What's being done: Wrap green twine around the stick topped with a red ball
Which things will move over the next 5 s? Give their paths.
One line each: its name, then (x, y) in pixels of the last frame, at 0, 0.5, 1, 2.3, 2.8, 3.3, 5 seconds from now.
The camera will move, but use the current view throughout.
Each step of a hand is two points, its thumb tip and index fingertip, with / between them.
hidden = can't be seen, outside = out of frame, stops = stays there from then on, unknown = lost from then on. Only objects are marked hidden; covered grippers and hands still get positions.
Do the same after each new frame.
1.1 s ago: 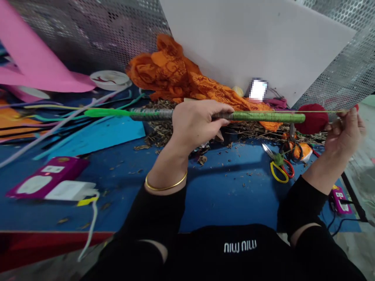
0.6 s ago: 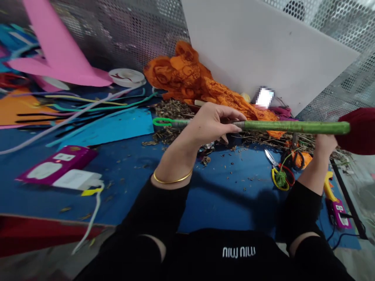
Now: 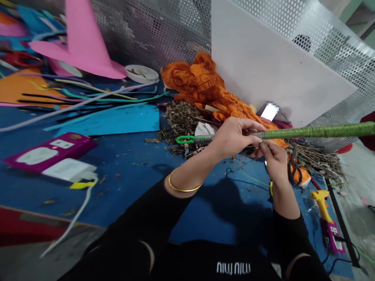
green-wrapped stick with red ball: (270, 134) (268, 131) (268, 135) (260, 147) (261, 152) (264, 152) (257, 141)
green twine: (259, 150) (274, 144) (273, 149) (283, 145) (280, 145) (279, 145) (301, 144)
left hand: (259, 140)/(265, 133) (261, 137)/(264, 131) (261, 141)/(264, 134) (257, 150)/(261, 145) (259, 152)/(265, 147) (261, 152)/(268, 150) (252, 144)/(256, 138)
right hand: (259, 143)/(257, 150) (275, 159)/(265, 161) (281, 154)/(271, 164) (289, 139)/(278, 143) (285, 134)/(277, 138) (284, 134)/(275, 139) (324, 142)/(321, 139)

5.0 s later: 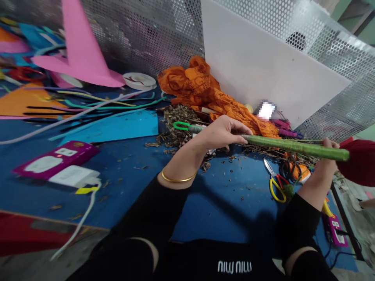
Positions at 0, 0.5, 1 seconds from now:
green-wrapped stick with red ball: (252, 140) (262, 133) (262, 127)
green twine: (299, 140) (267, 141) (257, 140)
left hand: (247, 142)/(251, 137) (255, 138)/(259, 132) (253, 134)/(257, 129)
right hand: (321, 137)/(318, 135) (268, 138)/(265, 135) (259, 144)/(258, 153)

